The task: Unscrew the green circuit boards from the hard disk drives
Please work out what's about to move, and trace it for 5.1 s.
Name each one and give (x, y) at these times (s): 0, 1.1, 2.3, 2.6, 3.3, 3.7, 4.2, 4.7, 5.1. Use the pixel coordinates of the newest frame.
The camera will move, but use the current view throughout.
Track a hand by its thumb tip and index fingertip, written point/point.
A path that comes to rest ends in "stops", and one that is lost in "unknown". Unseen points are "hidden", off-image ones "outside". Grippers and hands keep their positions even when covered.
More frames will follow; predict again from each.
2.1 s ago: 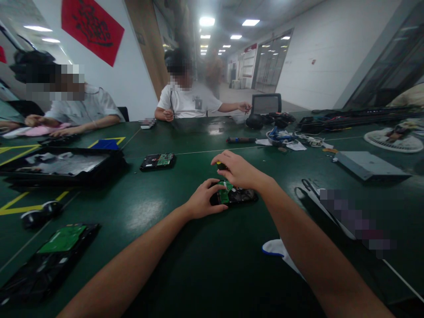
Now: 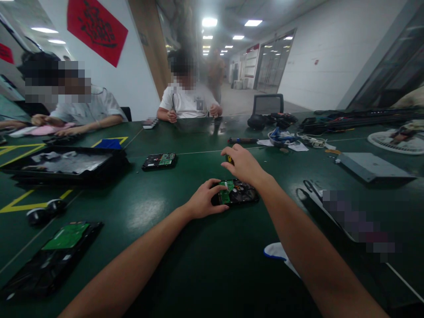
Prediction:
yellow and black screwdriver: (230, 160) (234, 160) (234, 167) stops
right hand: (224, 163)/(222, 156) (228, 157)/(230, 160) (230, 153)/(228, 162) (234, 152)/(229, 159) (229, 153)/(228, 162) (233, 154)/(233, 161) stops

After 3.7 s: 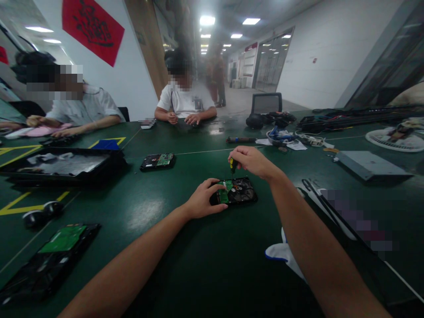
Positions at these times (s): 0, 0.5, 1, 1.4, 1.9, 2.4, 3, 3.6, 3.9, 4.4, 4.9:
left hand: (225, 207)/(227, 188) (226, 207)/(227, 187) (225, 206)/(227, 187) (225, 209)/(227, 187) (225, 208)/(226, 183) (224, 210)/(224, 179) (222, 213)/(225, 184) (223, 210)/(226, 186) stops

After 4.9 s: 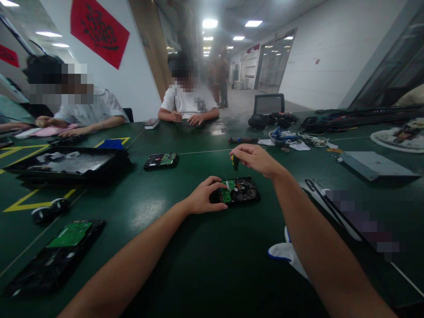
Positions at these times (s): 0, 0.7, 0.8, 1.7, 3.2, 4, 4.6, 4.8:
hard drive with green circuit board: (238, 192) (238, 191) (238, 191) (237, 191) (237, 191) (232, 183) stops
left hand: (226, 209)/(229, 187) (226, 208)/(229, 187) (226, 208)/(230, 187) (226, 207)/(230, 187) (226, 208)/(228, 188) (225, 199)/(223, 180) stops

